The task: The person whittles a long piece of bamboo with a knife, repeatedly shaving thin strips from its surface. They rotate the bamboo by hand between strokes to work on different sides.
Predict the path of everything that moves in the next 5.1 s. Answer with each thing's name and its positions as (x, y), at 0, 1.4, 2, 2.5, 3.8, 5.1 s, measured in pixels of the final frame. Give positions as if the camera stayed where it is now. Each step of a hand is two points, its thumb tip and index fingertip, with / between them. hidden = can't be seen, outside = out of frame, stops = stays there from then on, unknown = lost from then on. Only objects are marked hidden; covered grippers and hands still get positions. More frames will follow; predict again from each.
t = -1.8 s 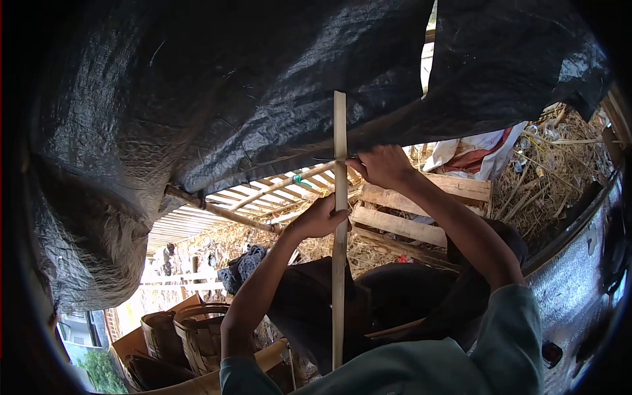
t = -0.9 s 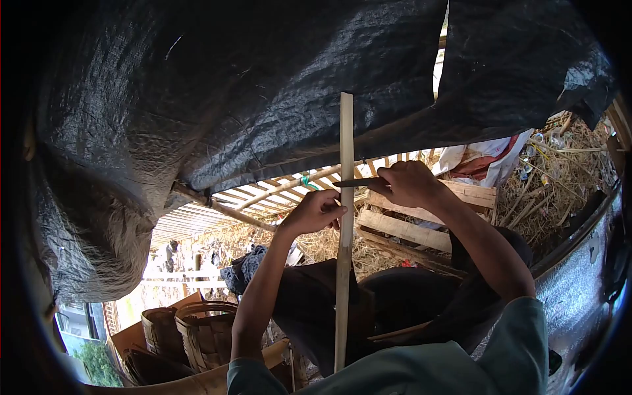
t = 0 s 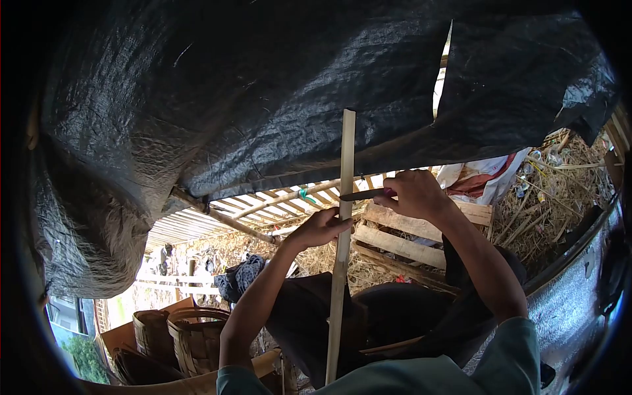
long flat bamboo strip: (343, 245) (336, 251) (327, 252) (329, 253) (342, 244) (330, 246)
knife with dark blade and reddish handle: (376, 194) (365, 205) (360, 204) (360, 205) (357, 220) (363, 210)
left hand: (350, 220)/(348, 222) (110, 308)/(107, 356) (337, 245)/(306, 216) (99, 305)/(84, 296) (338, 231)/(355, 235) (335, 236)/(338, 239)
right hand: (379, 199)/(391, 190) (375, 209)/(385, 202) (370, 207)/(380, 199) (366, 211)/(381, 204) (362, 226)/(378, 220) (372, 214)/(387, 207)

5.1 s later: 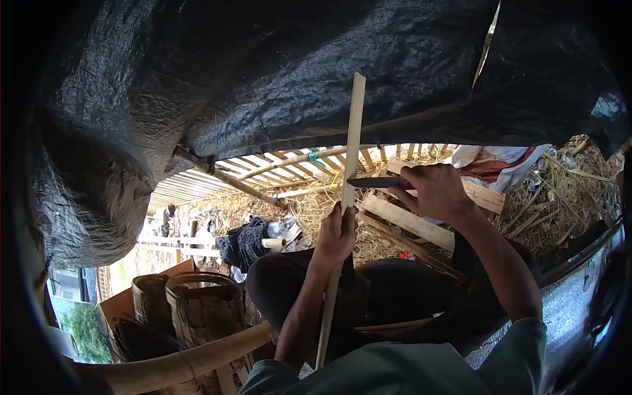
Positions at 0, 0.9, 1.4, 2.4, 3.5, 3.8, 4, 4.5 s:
long flat bamboo strip: (345, 219) (349, 224) (363, 220) (363, 221) (372, 223) (388, 223) (378, 221) (367, 218)
knife with dark blade and reddish handle: (386, 183) (362, 199) (355, 216) (364, 208) (385, 195) (442, 121) (440, 117) (377, 192)
left hand: (351, 209)/(353, 211) (356, 209)/(361, 217) (365, 220)/(372, 239) (370, 219)/(367, 225) (378, 214)/(382, 235) (392, 227)/(395, 248) (387, 224)/(385, 238) (376, 219)/(372, 221)
right hand: (395, 189)/(411, 183) (370, 208)/(388, 199) (363, 226)/(387, 223) (367, 215)/(389, 211) (391, 199)/(404, 193) (444, 123)/(457, 134) (445, 120)/(462, 141) (382, 202)/(398, 194)

